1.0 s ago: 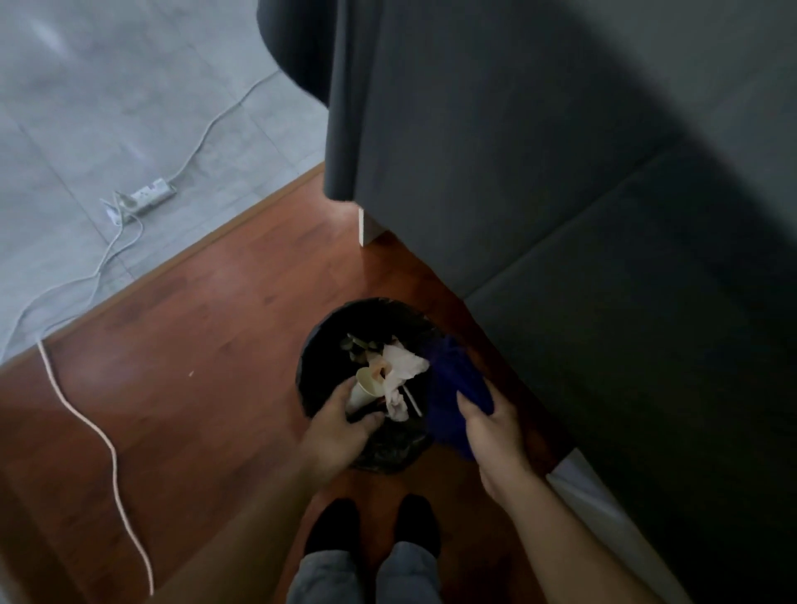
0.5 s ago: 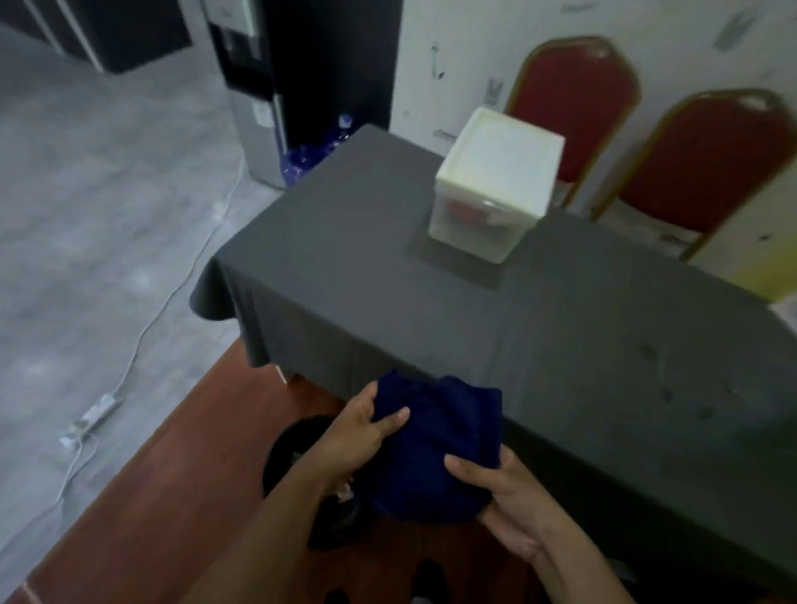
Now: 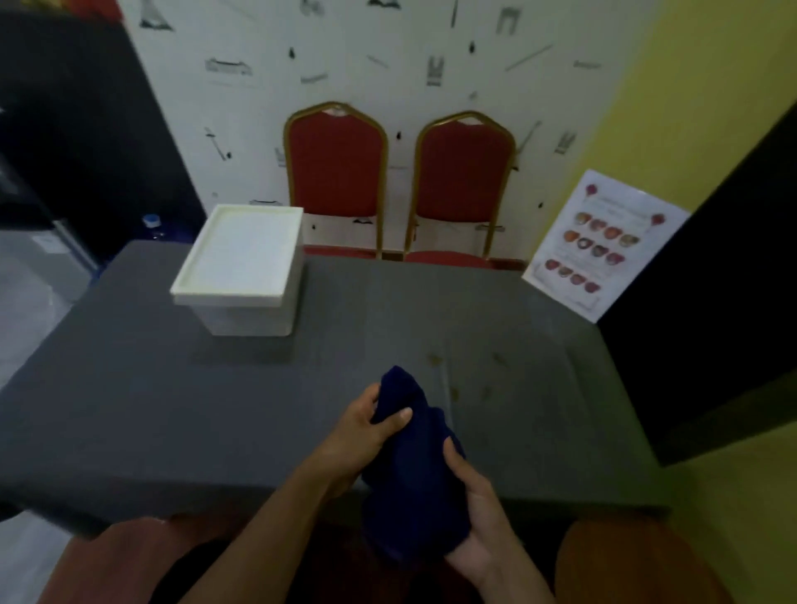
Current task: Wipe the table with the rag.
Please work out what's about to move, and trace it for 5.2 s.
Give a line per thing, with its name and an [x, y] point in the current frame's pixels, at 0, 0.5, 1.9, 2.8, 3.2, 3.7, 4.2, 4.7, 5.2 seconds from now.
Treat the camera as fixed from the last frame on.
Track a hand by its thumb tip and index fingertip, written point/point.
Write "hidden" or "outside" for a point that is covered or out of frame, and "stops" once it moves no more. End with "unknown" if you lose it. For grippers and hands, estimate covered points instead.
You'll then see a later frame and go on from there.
blue rag: [412, 471] [594, 376] [456, 403] [413, 447] [444, 449] [454, 447] [543, 481] [721, 543] outside
left hand: [417, 408]/[413, 387] [405, 365]/[409, 355] [368, 360]/[366, 339] [362, 361]/[363, 339] [368, 372]/[369, 351] [368, 405]/[367, 371] [532, 436]/[556, 433] [715, 500]/[725, 506] [717, 507]/[741, 509]
right hand: [439, 443]/[411, 447] [582, 353]/[588, 365] [432, 425]/[437, 400] [375, 480]/[375, 442] [459, 461]/[461, 427] [419, 454]/[417, 420] [554, 453]/[539, 437] [771, 578]/[757, 566] outside

